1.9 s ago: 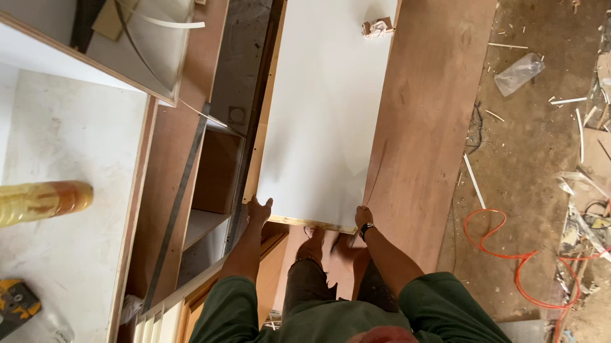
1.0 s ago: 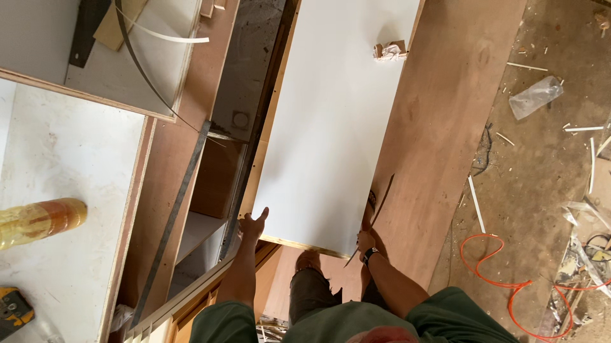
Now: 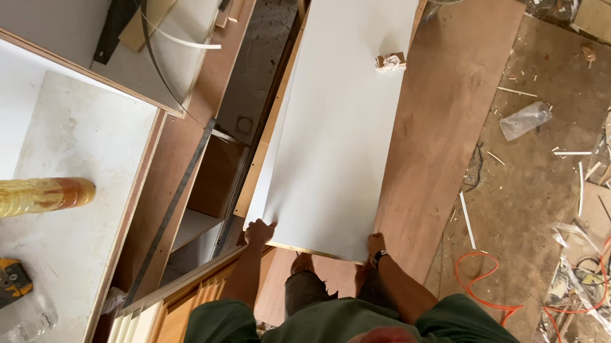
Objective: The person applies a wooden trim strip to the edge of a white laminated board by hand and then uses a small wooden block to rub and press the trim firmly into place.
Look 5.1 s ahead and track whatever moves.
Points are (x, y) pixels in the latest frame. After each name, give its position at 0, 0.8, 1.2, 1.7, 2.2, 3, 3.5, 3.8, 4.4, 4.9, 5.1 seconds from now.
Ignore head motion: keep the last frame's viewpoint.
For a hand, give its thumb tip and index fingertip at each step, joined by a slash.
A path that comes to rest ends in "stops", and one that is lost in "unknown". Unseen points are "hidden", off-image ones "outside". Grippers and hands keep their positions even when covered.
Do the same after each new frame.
white laminated board: (340, 126) (341, 130) (331, 134) (336, 136) (338, 137) (336, 118) (353, 125) (353, 125) (353, 125) (353, 125) (356, 129)
wood-grain trim strip: (376, 221) (374, 220) (364, 223) (382, 223) (403, 229) (437, 171) (459, 161) (469, 164) (508, 131) (433, 137) (418, 136)
left hand: (277, 221)/(260, 224) (277, 218)/(258, 222) (264, 216)/(245, 217) (283, 229)/(264, 231) (310, 255)/(293, 258) (363, 239)/(351, 244) (359, 234)/(351, 241) (369, 238)/(362, 245) (413, 244)/(410, 246) (417, 242)/(408, 246) (375, 225)/(366, 243)
right hand: (369, 233)/(371, 236) (367, 232)/(368, 235) (356, 233)/(358, 234) (374, 235)/(374, 241) (400, 240)/(402, 245) (433, 175)/(433, 177) (447, 185)/(449, 190) (467, 179)/(464, 186) (504, 162)/(499, 159) (446, 155)/(443, 162) (447, 150)/(433, 142)

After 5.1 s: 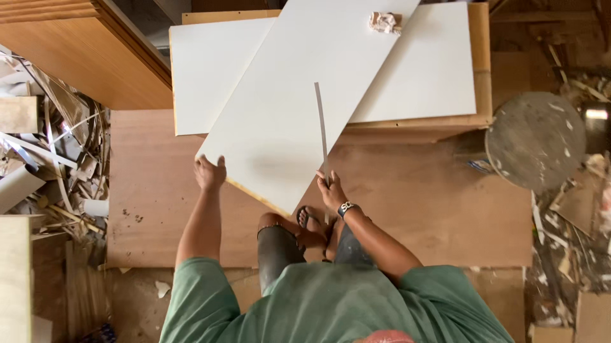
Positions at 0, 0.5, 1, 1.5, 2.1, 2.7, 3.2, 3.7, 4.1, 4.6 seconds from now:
white laminated board: (305, 81) (303, 105) (342, 121) (352, 112) (347, 101) (351, 116) (349, 121) (349, 127) (348, 132) (348, 147)
wood-grain trim strip: (324, 148) (314, 152) (410, 132) (418, 140) (399, 106) (414, 120) (407, 116) (413, 122) (393, 127) (383, 129)
left hand: (225, 156)/(203, 155) (221, 141)/(206, 142) (291, 169)/(277, 166) (316, 185)/(305, 173) (299, 136)/(289, 127) (295, 143)/(291, 133) (303, 144)/(297, 133) (307, 165)/(303, 160) (330, 168)/(324, 157) (331, 172)/(326, 163)
right hand: (318, 180)/(326, 172) (322, 181)/(315, 174) (390, 160)/(387, 155) (411, 180)/(414, 169) (393, 144)/(399, 133) (404, 143)/(407, 131) (404, 143)/(403, 134) (406, 163)/(405, 157) (406, 167)/(406, 169) (399, 159)/(404, 156)

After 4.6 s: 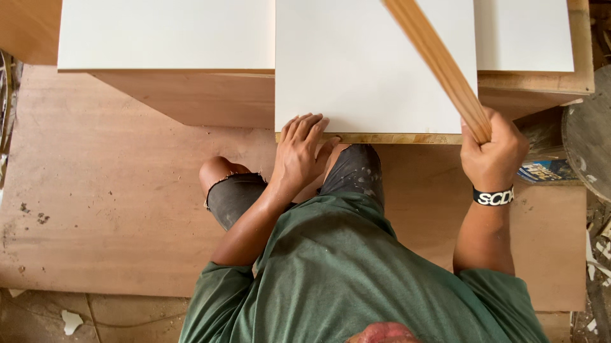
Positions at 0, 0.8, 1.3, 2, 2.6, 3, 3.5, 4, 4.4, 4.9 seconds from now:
wood-grain trim strip: (439, 62) (441, 63) (428, 85) (451, 99) (452, 114) (431, 120) (398, 131) (384, 134) stops
left hand: (336, 139)/(328, 122) (348, 137)/(340, 114) (337, 134)/(333, 109) (323, 120)/(326, 99) (302, 125)/(327, 105) (302, 121)/(326, 105) (285, 126)/(310, 108) (297, 137)/(298, 121) (293, 140)/(293, 125) (283, 140)/(288, 124)
right hand: (466, 121)/(477, 117) (422, 111)/(437, 107) (432, 83)/(419, 70) (378, 109)/(376, 96) (447, 119)/(475, 100) (510, 135)/(550, 118) (478, 143)/(488, 125) (465, 141)/(477, 124) (462, 139)/(474, 125) (467, 141)/(477, 128)

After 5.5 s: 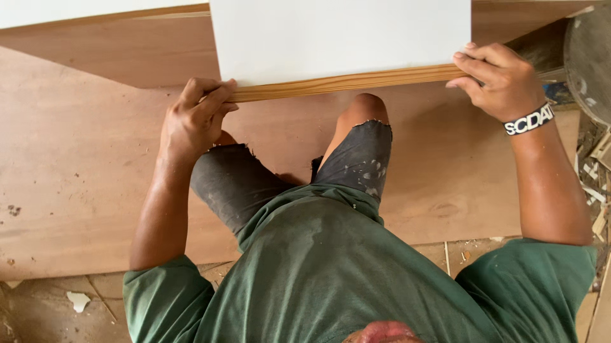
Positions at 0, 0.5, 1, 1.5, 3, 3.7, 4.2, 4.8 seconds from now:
left hand: (231, 99)/(232, 85) (229, 96)/(231, 82) (230, 95)/(232, 81) (233, 96)/(233, 82) (302, 86)/(303, 72) (296, 85)/(301, 76) (314, 91)/(313, 71) (240, 96)/(237, 85)
right hand: (448, 78)/(456, 61) (450, 78)/(456, 57) (452, 75)/(457, 60) (454, 70)/(456, 63) (406, 85)/(427, 55) (387, 81)/(395, 65) (343, 92)/(352, 61) (340, 92)/(349, 67)

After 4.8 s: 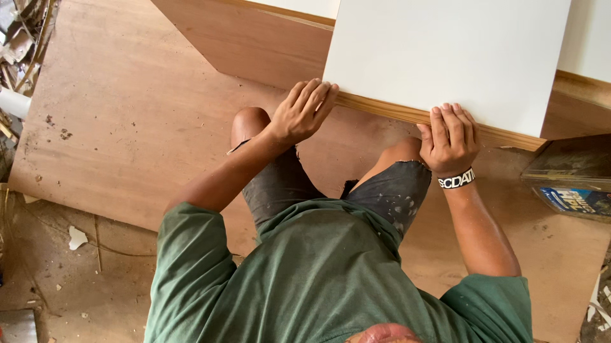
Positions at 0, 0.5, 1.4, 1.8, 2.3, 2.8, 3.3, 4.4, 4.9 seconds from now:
left hand: (333, 99)/(335, 90) (345, 112)/(342, 88) (456, 128)/(455, 116) (453, 129)/(456, 116) (452, 174)/(452, 166) (397, 125)/(407, 121) (319, 99)/(313, 112) (442, 138)/(456, 117) (448, 117)/(445, 113)
right hand: (417, 125)/(434, 107) (420, 127)/(433, 113) (504, 142)/(526, 131) (510, 143)/(523, 132) (503, 139)/(519, 136) (508, 135)/(522, 141) (507, 136)/(538, 137) (502, 138)/(519, 150) (496, 97)/(516, 97)

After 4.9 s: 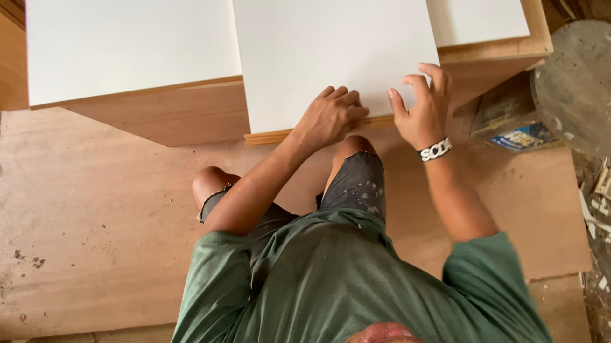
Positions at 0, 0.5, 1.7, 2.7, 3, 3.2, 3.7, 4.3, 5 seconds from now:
small wooden block with white cloth: hidden hidden outside (324, 26) (367, 43) (377, 71) (259, 142) (354, 127) (322, 130)
left hand: (364, 118)/(361, 115) (368, 137)/(365, 92) (365, 130)/(360, 89) (369, 129)/(359, 89) (349, 123)/(360, 87) (343, 104)/(358, 91) (340, 93)/(344, 57) (340, 113)/(342, 54) (425, 89)/(443, 79)
right hand: (393, 89)/(407, 83) outside outside (337, 55)/(330, 14) (357, 51)/(378, 38) (369, 86)/(382, 54) (261, 156)/(254, 146) (334, 139)/(334, 129) (318, 146)/(313, 132)

